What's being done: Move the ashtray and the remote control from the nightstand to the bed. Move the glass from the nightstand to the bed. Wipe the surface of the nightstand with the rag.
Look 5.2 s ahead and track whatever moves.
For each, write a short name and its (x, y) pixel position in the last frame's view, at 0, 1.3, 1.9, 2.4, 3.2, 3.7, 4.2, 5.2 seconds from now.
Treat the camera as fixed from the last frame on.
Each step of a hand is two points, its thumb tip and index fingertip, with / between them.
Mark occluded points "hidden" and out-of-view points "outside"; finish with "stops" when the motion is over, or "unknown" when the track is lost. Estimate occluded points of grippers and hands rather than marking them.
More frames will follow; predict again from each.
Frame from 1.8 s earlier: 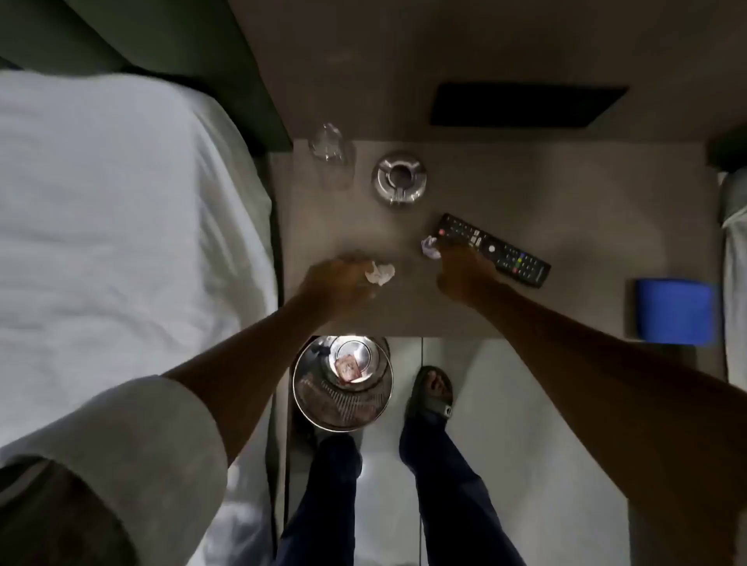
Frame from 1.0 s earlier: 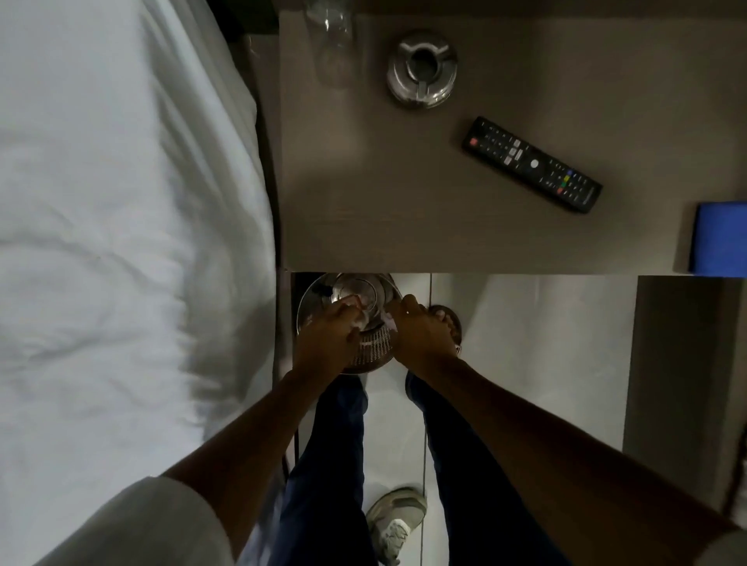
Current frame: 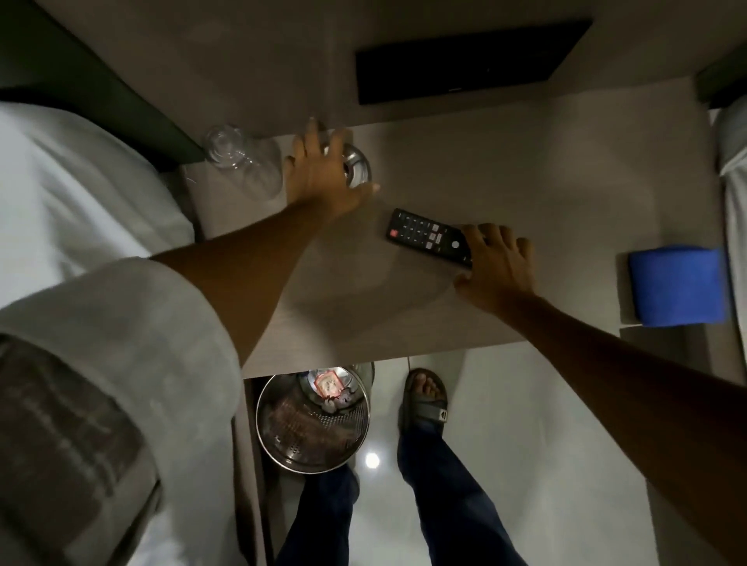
round steel ashtray: (351, 167) outside outside outside outside hidden hidden hidden
black remote control: (453, 244) outside outside stops
clear drinking glass: (243, 160) (243, 160) (243, 161) (243, 162) outside outside stops
blue rag: (676, 286) (676, 286) (676, 286) (676, 286) (676, 286) (676, 286) (686, 272) (617, 191)
left hand: (375, 190)/(341, 129) outside (60, 245)/(43, 202) (88, 209)/(73, 177) outside (359, 298)/(352, 248) (465, 266)/(459, 227) (466, 267)/(464, 223)
right hand: (458, 280)/(466, 228) outside (208, 184)/(203, 138) (178, 176)/(217, 144) outside (441, 295)/(445, 268) (655, 287)/(679, 260) (591, 210)/(604, 179)

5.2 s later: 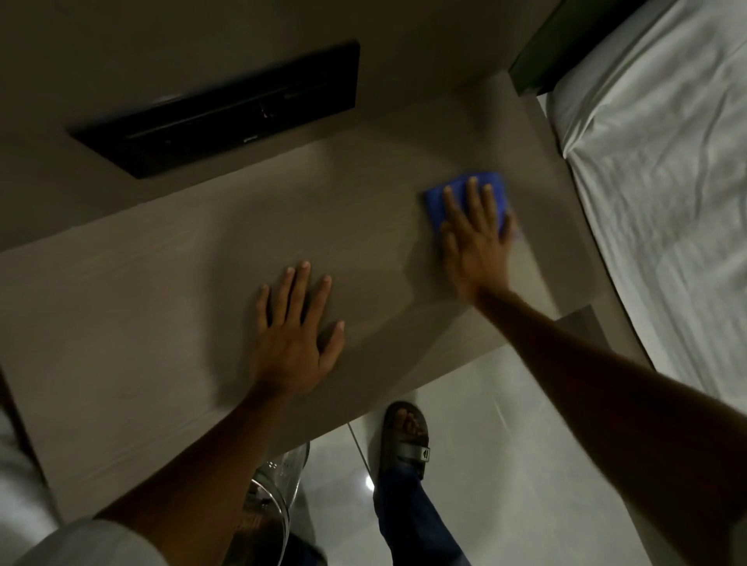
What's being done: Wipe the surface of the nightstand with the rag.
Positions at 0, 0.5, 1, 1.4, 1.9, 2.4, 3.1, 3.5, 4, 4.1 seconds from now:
blue rag: (466, 203) (490, 136) (389, 168) (107, 265) (101, 307) (67, 399) (354, 382) outside (170, 524) outside
left hand: (337, 322)/(322, 274) (338, 322)/(321, 275) (325, 318)/(318, 280) (127, 431)/(95, 394) (132, 491)/(91, 457) (137, 489)/(97, 455) (135, 550)/(108, 507) (140, 558)/(61, 541) outside outside
right hand: (447, 228)/(451, 193) (469, 158)/(478, 127) (379, 177)/(385, 137) (156, 259)/(150, 215) (162, 287)/(157, 247) (147, 364)/(135, 321) (354, 362)/(370, 325) (138, 533)/(87, 505) (265, 477)/(219, 426) (227, 493)/(205, 443)

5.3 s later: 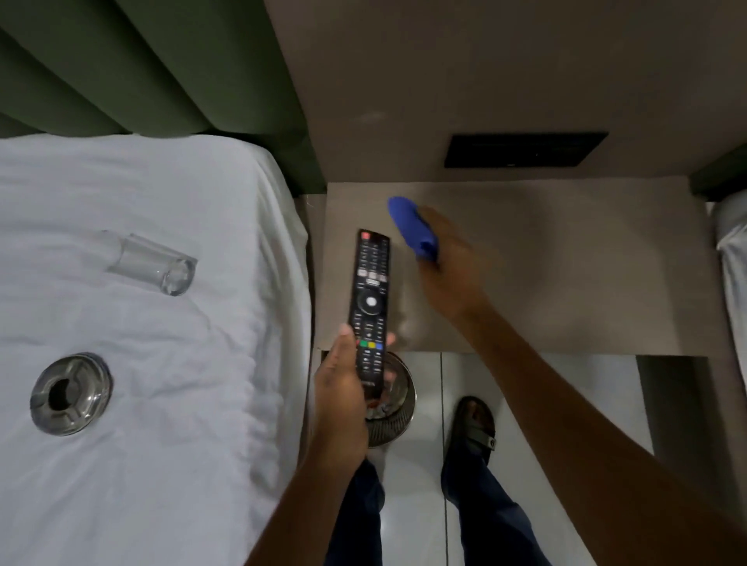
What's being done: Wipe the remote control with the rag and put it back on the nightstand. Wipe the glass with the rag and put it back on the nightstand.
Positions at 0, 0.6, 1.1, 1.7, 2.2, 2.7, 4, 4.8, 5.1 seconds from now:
black remote control: (370, 306) (371, 264) (435, 297) (478, 284) (491, 276) (480, 255) stops
clear drinking glass: (152, 264) (152, 264) (152, 264) (152, 264) (152, 264) (152, 264) (370, 322) (406, 302) (414, 283)
blue rag: (412, 228) (397, 340) (455, 224) (548, 316) (561, 304) (439, 278) (408, 283) (445, 246) (435, 214)
left hand: (347, 327)/(385, 330) (366, 287)/(393, 287) (429, 285)/(441, 283) (495, 297)/(483, 291) (517, 279)/(472, 272) (294, 278)/(307, 248) (353, 352)/(348, 287) (412, 330)/(385, 283) (432, 303)/(402, 275)
right hand: (420, 251)/(420, 212) (419, 356)/(391, 327) (468, 258)/(452, 217) (556, 325)/(548, 295) (570, 310)/(561, 282) (448, 274)/(449, 258) (426, 276)/(414, 280) (467, 246)/(450, 231) (457, 220)/(441, 201)

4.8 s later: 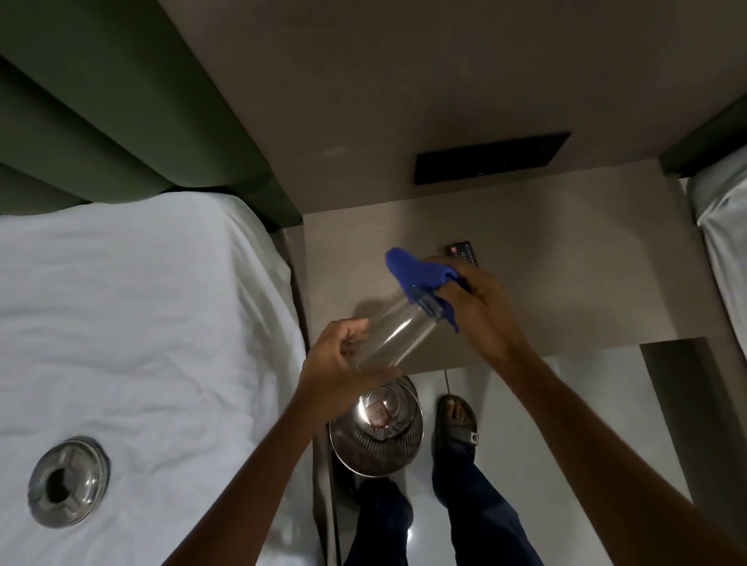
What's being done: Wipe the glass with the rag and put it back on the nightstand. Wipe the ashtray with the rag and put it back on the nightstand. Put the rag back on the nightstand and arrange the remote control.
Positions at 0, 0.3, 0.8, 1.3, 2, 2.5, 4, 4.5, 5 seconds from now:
round steel ashtray: (68, 482) (68, 482) (68, 482) (68, 482) (73, 466) (209, 391) (410, 248) (400, 229) (402, 226)
clear drinking glass: (394, 334) (400, 310) (331, 232) (334, 227) stops
blue rag: (421, 281) (405, 247) (444, 270) (431, 282) (287, 353) (191, 379) (474, 249) (541, 295) (662, 295)
left hand: (401, 371)/(368, 323) (418, 336)/(386, 309) (356, 241)/(327, 228) (341, 258)/(310, 238) (114, 457)/(19, 468) (252, 415)/(170, 379) (404, 240)/(393, 231) (394, 234)/(373, 237) (642, 316)/(636, 305)
right hand: (443, 279)/(425, 265) (429, 254)/(409, 240) (460, 273)/(449, 263) (453, 267)/(437, 262) (310, 341)/(311, 312) (251, 378)/(222, 348) (483, 270)/(470, 250) (552, 294)/(570, 286) (677, 316)/(688, 301)

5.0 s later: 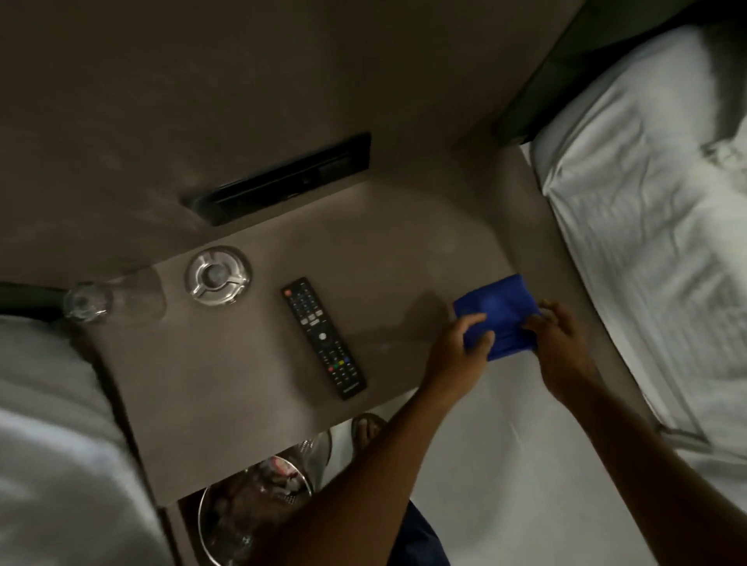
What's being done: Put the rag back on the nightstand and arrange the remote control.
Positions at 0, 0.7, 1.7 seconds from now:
blue rag: (498, 316) (541, 308) (520, 323)
left hand: (489, 336)/(486, 319) (417, 366)/(414, 323) (322, 391)/(305, 358)
right hand: (525, 324)/(530, 310) (494, 329)/(496, 310) (335, 388)/(342, 374)

